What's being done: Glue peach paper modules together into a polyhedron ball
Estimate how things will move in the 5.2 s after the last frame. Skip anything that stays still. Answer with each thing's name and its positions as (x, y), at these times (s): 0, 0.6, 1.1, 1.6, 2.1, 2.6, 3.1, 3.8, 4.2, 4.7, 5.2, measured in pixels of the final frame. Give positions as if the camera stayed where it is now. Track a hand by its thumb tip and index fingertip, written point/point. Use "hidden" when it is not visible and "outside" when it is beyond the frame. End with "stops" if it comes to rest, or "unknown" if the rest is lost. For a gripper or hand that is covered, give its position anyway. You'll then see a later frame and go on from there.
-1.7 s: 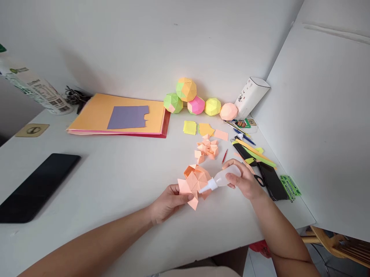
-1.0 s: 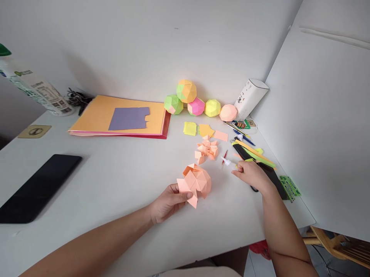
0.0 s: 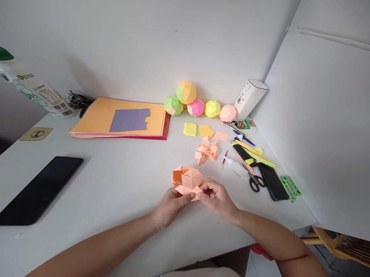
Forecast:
left hand: (196, 193)/(201, 193) (193, 187)/(199, 185) (192, 187)/(197, 186) (192, 187)/(195, 189) (191, 187)/(196, 198) (191, 186)/(194, 194) (192, 185)/(195, 198) (190, 187)/(193, 195) (191, 186)/(193, 199) stops
right hand: (197, 193)/(199, 198) (198, 195)/(203, 200) (196, 193)/(199, 201) (196, 193)/(200, 202) (196, 195)/(200, 202) (195, 196)/(200, 203) (195, 196)/(198, 204) (196, 194)/(201, 202) (196, 196)/(200, 206) (196, 196)/(199, 207) (196, 193)/(200, 203)

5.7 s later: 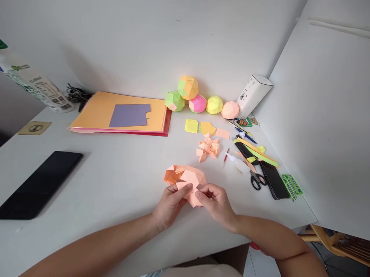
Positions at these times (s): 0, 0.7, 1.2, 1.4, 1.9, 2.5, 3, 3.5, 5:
right hand: (197, 192)/(201, 203) (196, 192)/(201, 201) (197, 194)/(200, 204) (198, 192)/(199, 198) (198, 191)/(197, 195) (198, 191)/(198, 191) stops

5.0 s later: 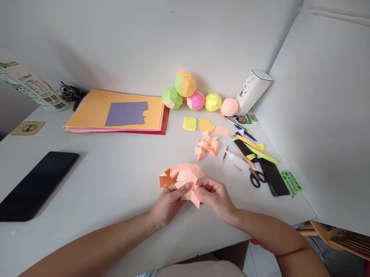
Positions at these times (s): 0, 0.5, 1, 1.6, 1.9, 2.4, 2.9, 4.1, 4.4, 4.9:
left hand: (190, 183)/(194, 189) (191, 183)/(194, 190) (194, 186)/(197, 189) (189, 180)/(195, 188) (190, 181)/(196, 186) (193, 185)/(197, 186) (186, 177)/(199, 184) (194, 186)/(196, 186) (195, 187)/(197, 184) (198, 193)/(203, 191)
right hand: (197, 188)/(196, 189) (196, 188)/(196, 189) (197, 191)/(199, 188) (198, 186)/(203, 193) (198, 187)/(203, 194) (198, 188)/(205, 195) (199, 187)/(204, 193) (197, 189)/(200, 196) stops

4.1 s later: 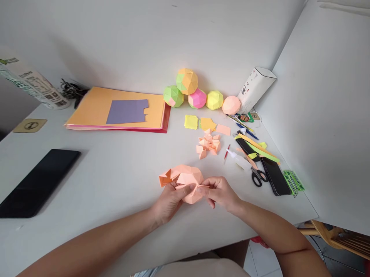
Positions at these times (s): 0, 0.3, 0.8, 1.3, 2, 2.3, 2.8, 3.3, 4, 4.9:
partly built peach paper ball: (185, 182) (185, 181) (187, 182) (187, 182) (186, 183) (187, 183) (190, 182) (196, 183) (194, 177) (205, 172)
left hand: (195, 184)/(198, 185) (196, 186)/(198, 183) (200, 192)/(204, 190) (200, 195)/(197, 200) (201, 197)/(205, 195) (201, 196)/(204, 193) (197, 196)/(204, 191) (201, 205)/(207, 190) (190, 186)/(200, 180) (196, 190)/(200, 167)
right hand: (198, 188)/(201, 195) (197, 186)/(201, 193) (198, 187)/(202, 195) (196, 193)/(197, 195) (199, 189)/(199, 197) (198, 188)/(198, 197) (212, 168)/(205, 180) (212, 186)/(211, 184) (212, 188)/(214, 184) (222, 177)/(215, 158)

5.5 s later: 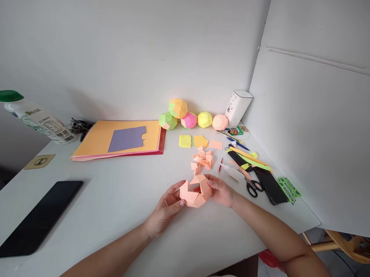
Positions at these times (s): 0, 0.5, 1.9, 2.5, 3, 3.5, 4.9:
partly built peach paper ball: (195, 191) (191, 198) (189, 201) (193, 208) (196, 210) (195, 212) (198, 217)
left hand: (185, 199)/(188, 182) (181, 191)/(185, 182) (179, 193)/(184, 185) (184, 202)/(186, 193) (186, 210)/(193, 194) (184, 206)/(190, 194) (190, 212)/(195, 209)
right hand: (208, 181)/(200, 179) (205, 192)/(197, 180) (199, 204)/(194, 188) (201, 201)/(195, 191) (203, 202)/(197, 193) (203, 200)/(199, 198) (200, 205)/(199, 203)

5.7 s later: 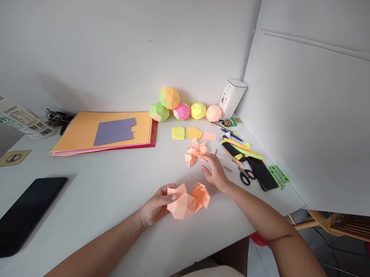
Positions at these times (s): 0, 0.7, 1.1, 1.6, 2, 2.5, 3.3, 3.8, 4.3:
partly built peach paper ball: (187, 201) (185, 197) (185, 200) (186, 202) (186, 206) (188, 210) (185, 210) (186, 210) (188, 210)
small white glue bottle: (228, 163) (228, 163) (228, 163) (228, 163) (228, 163) (228, 163) (228, 163) (225, 160) (217, 173)
folded peach paper module: hidden (188, 166) (194, 168) (192, 186) (190, 202) (189, 204) (169, 180) stops
left hand: (177, 196)/(173, 197) (176, 192)/(174, 195) (179, 198)/(175, 198) (179, 205)/(177, 203) (183, 215)/(184, 210) (188, 209)/(192, 211) (181, 205)/(184, 208) (181, 205)/(184, 210) (184, 204)/(188, 208)
right hand: (201, 165)/(199, 160) (189, 169)/(190, 167) (198, 168)/(190, 168) (202, 185)/(197, 182) (198, 202)/(196, 200) (195, 204)/(190, 204) (217, 160)/(215, 158) (231, 168)/(225, 160) (220, 173)/(219, 164)

